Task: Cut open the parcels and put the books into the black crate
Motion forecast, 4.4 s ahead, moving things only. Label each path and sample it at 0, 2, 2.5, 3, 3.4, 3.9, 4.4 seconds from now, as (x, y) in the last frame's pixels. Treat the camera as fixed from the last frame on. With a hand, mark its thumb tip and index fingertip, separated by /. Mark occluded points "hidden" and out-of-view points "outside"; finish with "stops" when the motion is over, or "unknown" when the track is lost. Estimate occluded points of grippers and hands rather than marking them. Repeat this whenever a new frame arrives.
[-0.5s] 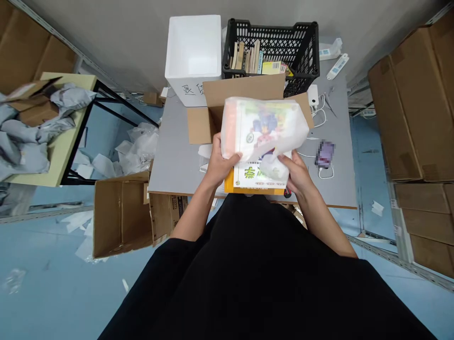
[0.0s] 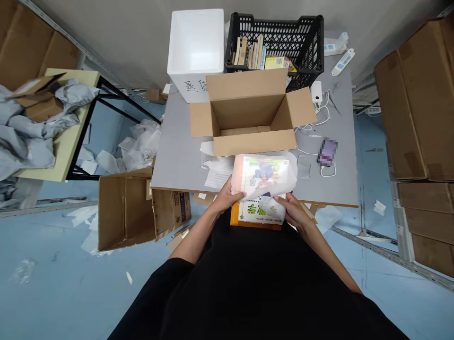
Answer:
stack of orange-edged children's books: (259, 194) (250, 182) stops
open empty cardboard box: (252, 114) (268, 116) (315, 187) (361, 257) (330, 226) stops
white foam wrapping sheet: (266, 175) (246, 157) stops
left hand: (247, 193)/(242, 169) (221, 122)/(229, 131) unknown
right hand: (274, 196)/(274, 192) (304, 140)/(300, 142) unknown

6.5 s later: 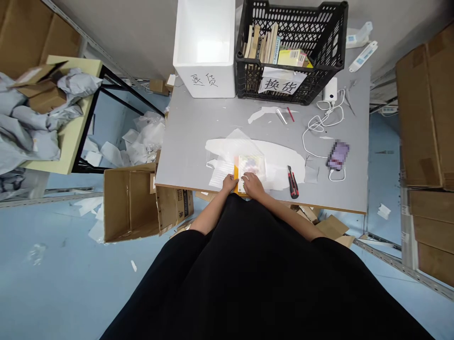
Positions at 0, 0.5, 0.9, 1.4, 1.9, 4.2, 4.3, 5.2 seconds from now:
stack of orange-edged children's books: (249, 173) (250, 173) (250, 173) (266, 174) (280, 178) (280, 174) (280, 174) (277, 168)
left hand: (238, 180)/(235, 179) (237, 173)/(233, 169) (238, 171)/(238, 171) (259, 168)/(265, 170) (248, 184)/(248, 183) (267, 185)/(267, 185) unknown
right hand: (247, 183)/(242, 177) (250, 184)/(246, 173) (243, 182)/(247, 172) (262, 175)/(266, 169) (288, 180)/(289, 174) (266, 177)/(278, 174) (266, 177)/(278, 173) (286, 171)/(285, 166)

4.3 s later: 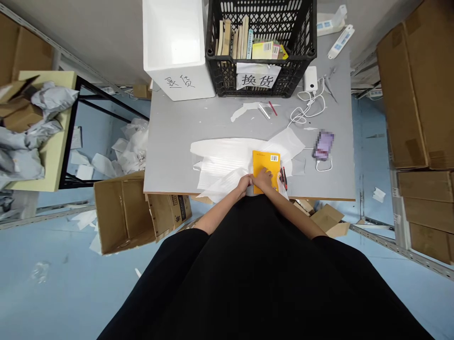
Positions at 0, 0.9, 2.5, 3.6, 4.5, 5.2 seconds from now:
stack of orange-edged children's books: (266, 170) (260, 165) (244, 160) (245, 174) (244, 169) (244, 168)
right hand: (252, 174)/(264, 169) (269, 167)/(268, 162) unknown

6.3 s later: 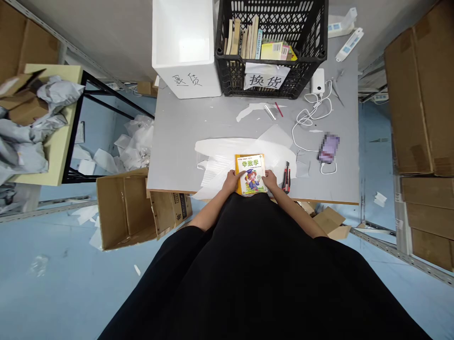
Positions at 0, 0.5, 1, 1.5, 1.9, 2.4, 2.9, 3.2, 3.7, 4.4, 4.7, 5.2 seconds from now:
stack of orange-edged children's books: (250, 174) (254, 168) (252, 174) (251, 166) (253, 125) (267, 38) (267, 44) stops
white foam wrapping sheet: (228, 159) (228, 159) (228, 159) (228, 159) (228, 159) (228, 159) (228, 159) (228, 159) (235, 151) (233, 171) (235, 174) (232, 166)
left hand: (244, 174)/(238, 174) (243, 166)/(238, 168) (240, 179)/(238, 168) (242, 169)/(236, 165) (242, 126)/(234, 120) (252, 35)/(246, 19) (249, 53)/(251, 46) (239, 68)/(243, 61) (221, 164)/(224, 161) (189, 199)/(188, 194) (180, 236)/(178, 231) (157, 265)/(155, 261)
right hand: (264, 178)/(263, 173) (267, 170)/(264, 164) (263, 178)/(264, 169) (261, 170)/(265, 161) (267, 128)/(273, 117) (285, 33)/(290, 18) (277, 57)/(278, 48) (278, 67)/(275, 60) (252, 168)/(249, 162) (236, 172)/(234, 168) (212, 191)/(210, 189) (180, 223)/(179, 222)

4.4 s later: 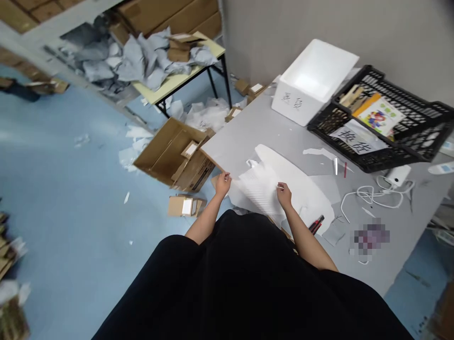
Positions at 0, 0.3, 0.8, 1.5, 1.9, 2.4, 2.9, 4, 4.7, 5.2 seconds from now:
small parcel with white label: (189, 206) (189, 206) (189, 206) (189, 206) (189, 206) (188, 207) (175, 206) (221, 162) (244, 163) (243, 160)
left hand: (228, 179)/(230, 176) (200, 200)/(200, 196) (165, 207)/(166, 203) (167, 212)/(167, 211) (180, 216)/(178, 218) (186, 213)/(185, 215) (169, 212)/(167, 215) (207, 167)/(205, 166) (229, 159)/(231, 156) (196, 159)/(199, 158)
right hand: (278, 190)/(277, 185) (250, 188)/(248, 185) (206, 191)/(206, 190) (185, 192)/(185, 192) (186, 200)/(187, 197) (187, 203)/(186, 199) (175, 200)/(175, 195) (227, 161)/(232, 155) (248, 166)/(255, 165) (223, 161)/(226, 154)

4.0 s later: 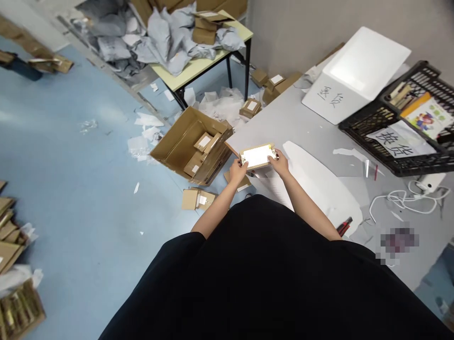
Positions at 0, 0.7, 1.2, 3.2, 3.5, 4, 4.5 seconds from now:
small parcel with white label: (258, 157) (280, 159) (284, 156) hidden hidden (283, 154) (283, 154)
long taped parcel with white label: (211, 144) (211, 144) (211, 144) (214, 144) (211, 144) (190, 127) (222, 100)
left hand: (247, 162)/(242, 161) (268, 154)/(267, 151) (231, 152)/(233, 151) (205, 153)/(211, 153) (201, 152)/(207, 152) (175, 136)/(183, 138) (202, 102)/(206, 103)
right hand: (268, 157)/(272, 150) (288, 164)/(294, 163) (263, 156)/(266, 149) unknown

